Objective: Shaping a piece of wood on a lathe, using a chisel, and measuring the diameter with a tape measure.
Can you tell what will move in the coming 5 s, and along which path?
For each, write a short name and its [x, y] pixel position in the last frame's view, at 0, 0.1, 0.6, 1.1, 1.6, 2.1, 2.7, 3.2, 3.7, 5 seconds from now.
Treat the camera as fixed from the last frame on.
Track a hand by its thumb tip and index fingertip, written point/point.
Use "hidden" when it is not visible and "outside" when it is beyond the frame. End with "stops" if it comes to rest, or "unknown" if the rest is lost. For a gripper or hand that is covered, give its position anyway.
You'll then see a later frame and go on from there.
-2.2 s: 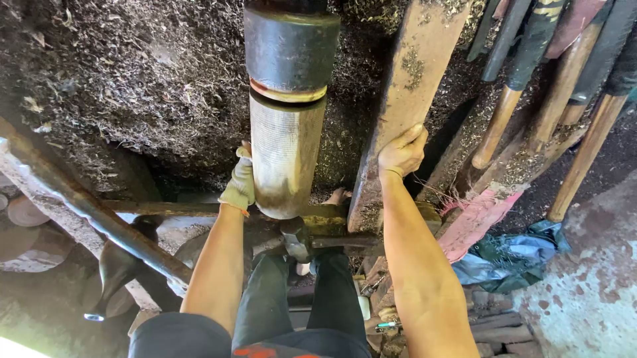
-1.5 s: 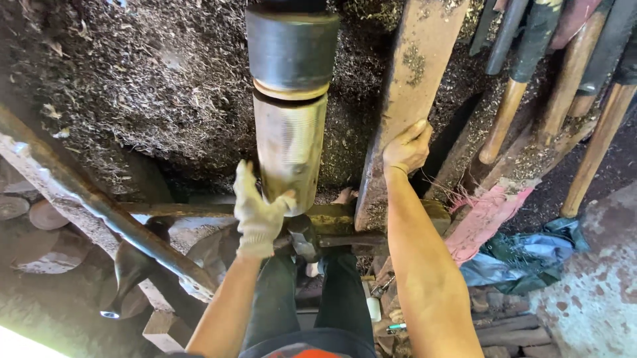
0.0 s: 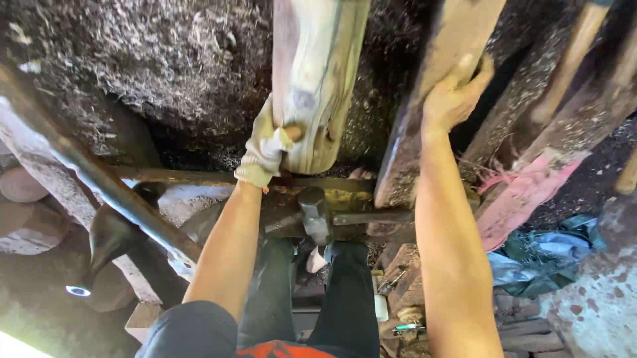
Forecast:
pale wooden cylinder: [317, 75] [315, 75] [308, 66] [304, 61] [311, 35] [280, 21] stops
long flat wooden plank: [453, 65] [445, 69] [427, 88] [427, 88] [427, 88] [427, 88] outside outside outside outside
heavy metal hammer: [330, 218] [330, 218] [327, 214] [308, 202] [319, 192] [313, 173] [313, 173] [313, 173] [313, 173] hidden
long notched tool-rest bar with holes: [90, 174] [90, 174] [90, 174] [90, 174] [90, 174] [90, 174] [90, 174] [90, 174] [11, 27] hidden
left hand: [299, 132]/[285, 88] [298, 132]/[285, 86] [282, 121]/[279, 83] [277, 123]/[271, 81] [274, 96]/[256, 42] outside outside [248, 81]/[206, 37] [170, 146]/[85, 124] [190, 127]/[189, 127]
right hand: [466, 60]/[480, 59] [417, 88]/[468, 74] [340, 222]/[343, 218] [323, 211]/[329, 215] [327, 201]/[328, 199] [443, 15]/[456, 19] outside/[437, 0] outside/[442, 3] outside [422, 210]/[425, 209]

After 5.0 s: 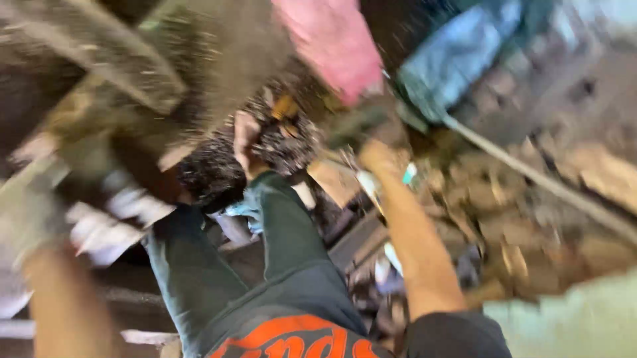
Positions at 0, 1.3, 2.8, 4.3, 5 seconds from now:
left hand: [44, 160]/[50, 158] [117, 97]/[60, 70] [105, 199]/[33, 202] [44, 204]/outside outside
right hand: [359, 160]/[364, 157] outside unknown

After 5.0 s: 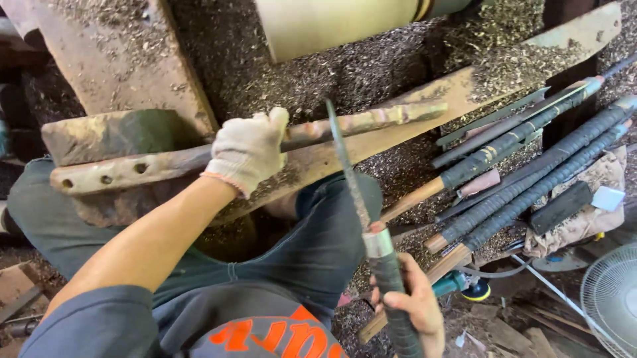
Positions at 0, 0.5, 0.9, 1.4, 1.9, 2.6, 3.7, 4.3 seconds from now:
long notched tool-rest bar with holes: [254, 147] [230, 147] [231, 162] [232, 158] [231, 157] [224, 155] [219, 158] [230, 156]
black-wrapped chisel with metal collar: [396, 303] [380, 283] [359, 256] [357, 249] [371, 245] [364, 244] [352, 248] [380, 238]
left hand: [276, 145]/[272, 129] [260, 143]/[265, 119] [323, 149]/[327, 126] [322, 149]/[324, 123] [315, 143]/[316, 126] [309, 145]/[309, 126] [309, 149]/[309, 126] [314, 150]/[310, 125]
right hand: [389, 297]/[385, 255] [377, 297]/[381, 237] [347, 267]/[368, 211] [341, 260]/[366, 205] [356, 261]/[373, 199] [350, 263]/[368, 201] [337, 267]/[361, 205] [368, 255]/[377, 195]

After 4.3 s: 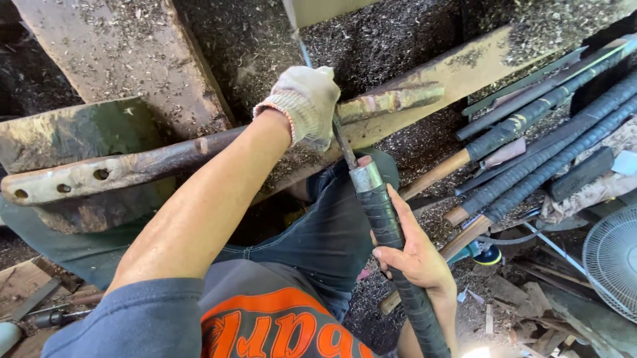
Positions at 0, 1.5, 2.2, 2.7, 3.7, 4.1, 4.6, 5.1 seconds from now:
long notched tool-rest bar with holes: [227, 144] [226, 140] [211, 146] [210, 142] [211, 141] [203, 142] [207, 135] [212, 132]
black-wrapped chisel with metal collar: [390, 237] [393, 241] [346, 255] [352, 253] [360, 253] [335, 259] [382, 242] [407, 230]
left hand: [320, 137]/[315, 108] [326, 122]/[320, 97] [313, 129]/[317, 104] [312, 129]/[313, 103] [315, 128]/[315, 100] [310, 130]/[312, 105] [319, 119]/[315, 95] [321, 115]/[316, 97]
right hand: [377, 255]/[388, 188] [380, 270]/[389, 197] [326, 283]/[357, 214] [334, 280]/[360, 211] [342, 282]/[366, 213] [316, 286]/[350, 217] [369, 272]/[381, 200] [400, 261]/[400, 189]

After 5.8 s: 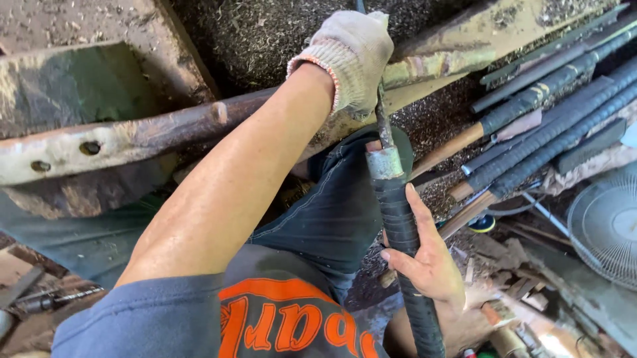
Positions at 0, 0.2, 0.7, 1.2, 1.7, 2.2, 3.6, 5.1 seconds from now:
long notched tool-rest bar with holes: [241, 107] [239, 110] [242, 106] [242, 102] [241, 102] [231, 108] [234, 107] [257, 99]
black-wrapped chisel with metal collar: [401, 229] [387, 231] [392, 231] [421, 227] [425, 224] [390, 236] [435, 220] [408, 245]
left hand: [364, 98]/[363, 63] [358, 104]/[361, 65] [360, 99]/[362, 66] [364, 96]/[362, 66] [364, 95]/[362, 67] [357, 100]/[358, 67] [359, 96]/[357, 75] outside
right hand: [383, 259]/[409, 190] [368, 261]/[397, 192] [371, 257]/[399, 190] [407, 259]/[423, 185] [411, 259]/[426, 185] [371, 263]/[397, 195] [423, 255]/[429, 180] [392, 271]/[419, 214]

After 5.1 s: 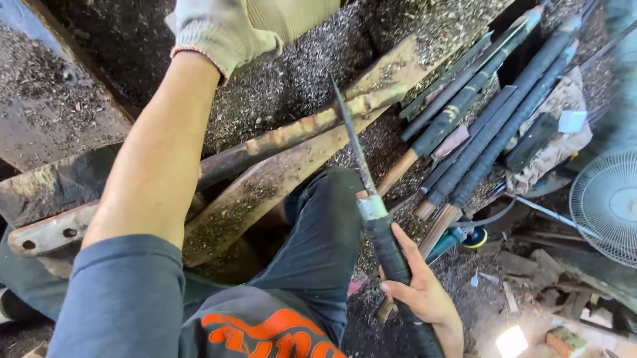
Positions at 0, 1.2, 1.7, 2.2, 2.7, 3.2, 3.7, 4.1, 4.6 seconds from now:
long notched tool-rest bar with holes: [224, 164] [225, 164] [211, 161] [209, 167] [202, 167] [191, 164] [195, 168] [192, 174] [189, 166]
black-wrapped chisel with metal collar: [392, 261] [408, 215] [421, 211] [395, 221] [401, 219] [407, 210] [383, 226] [368, 235] [407, 214]
left hand: [279, 41]/outside [343, 110]/[346, 87] [343, 110]/[340, 95] [337, 112]/[335, 92] [326, 112]/[324, 96] [321, 113]/[315, 95] [326, 114]/[320, 91] [320, 111]/[321, 92] [320, 118]/[312, 95]
right hand: [383, 290]/[396, 228] [401, 246]/[402, 180] [418, 241]/[411, 175] [388, 252]/[391, 185] [396, 249]/[395, 182] [406, 243]/[398, 175] [376, 258]/[383, 189] [360, 264]/[373, 197] [404, 245]/[399, 177]

